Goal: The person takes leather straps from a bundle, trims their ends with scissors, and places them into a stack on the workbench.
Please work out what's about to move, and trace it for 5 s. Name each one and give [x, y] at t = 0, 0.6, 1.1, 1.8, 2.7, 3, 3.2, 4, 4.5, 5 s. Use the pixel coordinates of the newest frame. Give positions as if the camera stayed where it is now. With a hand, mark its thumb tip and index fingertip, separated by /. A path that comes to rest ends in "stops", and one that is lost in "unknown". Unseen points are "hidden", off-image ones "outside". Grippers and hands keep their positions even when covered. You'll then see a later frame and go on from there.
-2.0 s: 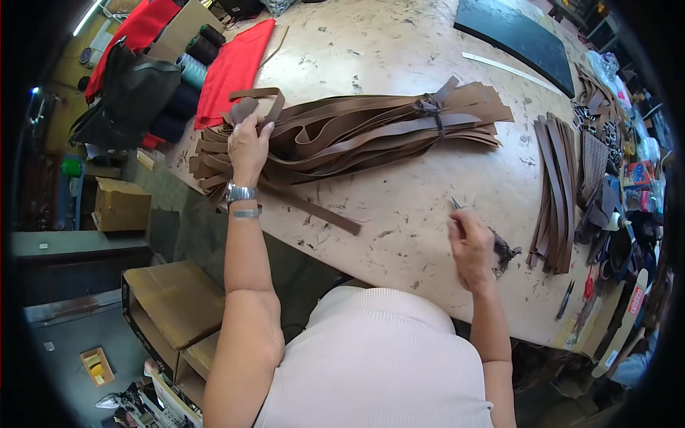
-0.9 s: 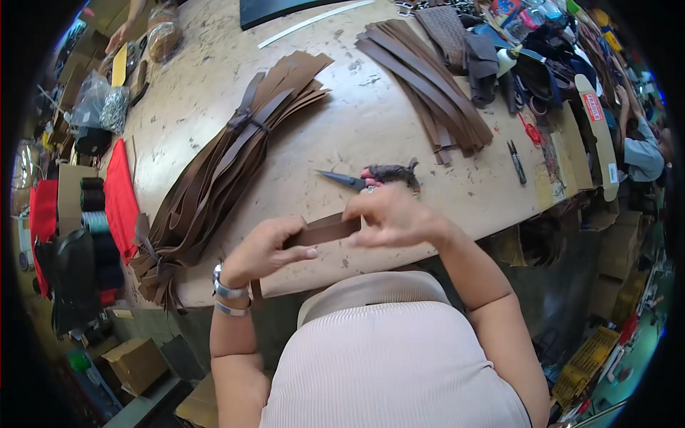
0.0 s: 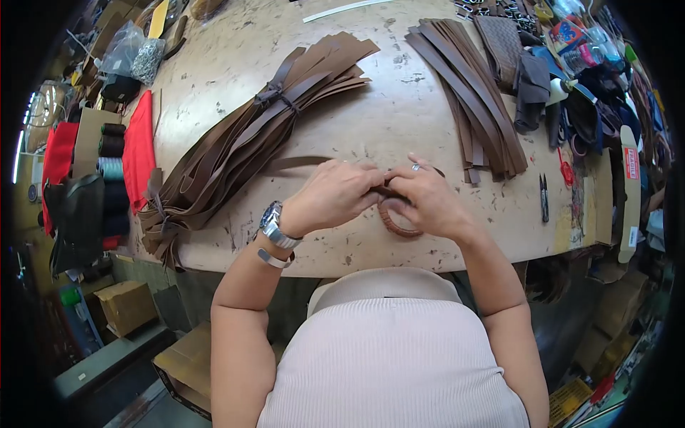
brown leather strap: [380, 184] [377, 175] [384, 164] [383, 173] [373, 165] [376, 168] [375, 167] [373, 166] [331, 141] [321, 143]
left hand: [378, 200]/[373, 189] [373, 190]/[369, 184] [302, 169]/[309, 165] [344, 152]/[347, 141] [344, 147]/[341, 141] [345, 149]/[342, 148] [346, 151]/[338, 150] [339, 144]/[333, 139] [204, 135]/[199, 132] [194, 151]/[189, 150]
right hand: [390, 204]/[391, 192] [387, 195]/[388, 185] [406, 184]/[411, 187] [417, 204]/[411, 202] [399, 190]/[400, 201] [403, 192]/[404, 203] [403, 190]/[401, 201] [399, 193]/[403, 201] [447, 171]/[447, 169] [436, 150]/[434, 138]

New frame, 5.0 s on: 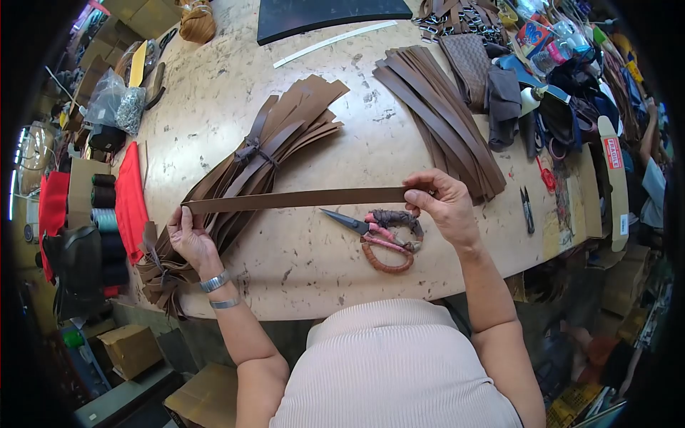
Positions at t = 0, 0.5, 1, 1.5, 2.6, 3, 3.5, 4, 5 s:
brown leather strap: [300, 199] [316, 218] [274, 246] [251, 250] [257, 250] [260, 249] [280, 250] [445, 177] hidden
scissors with wrapped pink handles: [378, 231] [378, 231] [376, 238] [376, 239] [360, 246] [363, 245] [376, 228] stops
left hand: [184, 210]/[179, 209] [297, 209]/[295, 188] [343, 216]/[341, 214] [293, 193]/[300, 197] [311, 199]/[318, 203] [316, 202]/[322, 206] [350, 214]/[350, 214] [382, 151]/[386, 150] [307, 221]/[308, 214]
right hand: [408, 194]/[406, 182] [363, 216]/[363, 190] [380, 224]/[375, 201] [381, 252]/[373, 259] [371, 245]/[353, 259] [374, 236]/[357, 255] [382, 234]/[385, 217] [513, 199]/[513, 196] [471, 390]/[440, 383]

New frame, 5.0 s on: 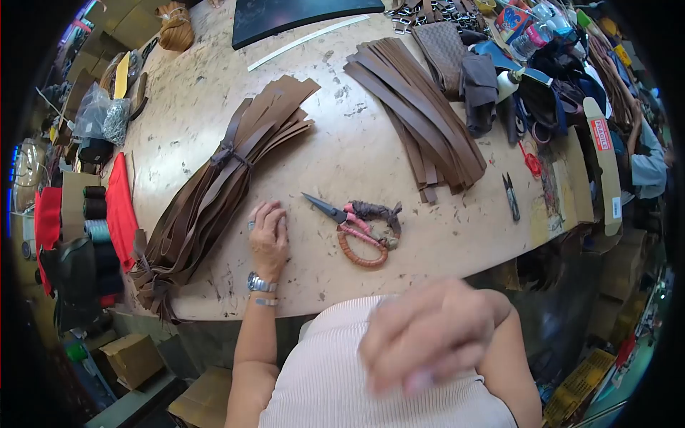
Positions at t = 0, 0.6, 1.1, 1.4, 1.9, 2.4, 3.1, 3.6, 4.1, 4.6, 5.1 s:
left hand: [282, 219]/[283, 212] [281, 221]/[282, 216] [281, 221]/[282, 216] [143, 401]/[122, 375] unknown
right hand: [411, 392]/[381, 381] outside outside unknown

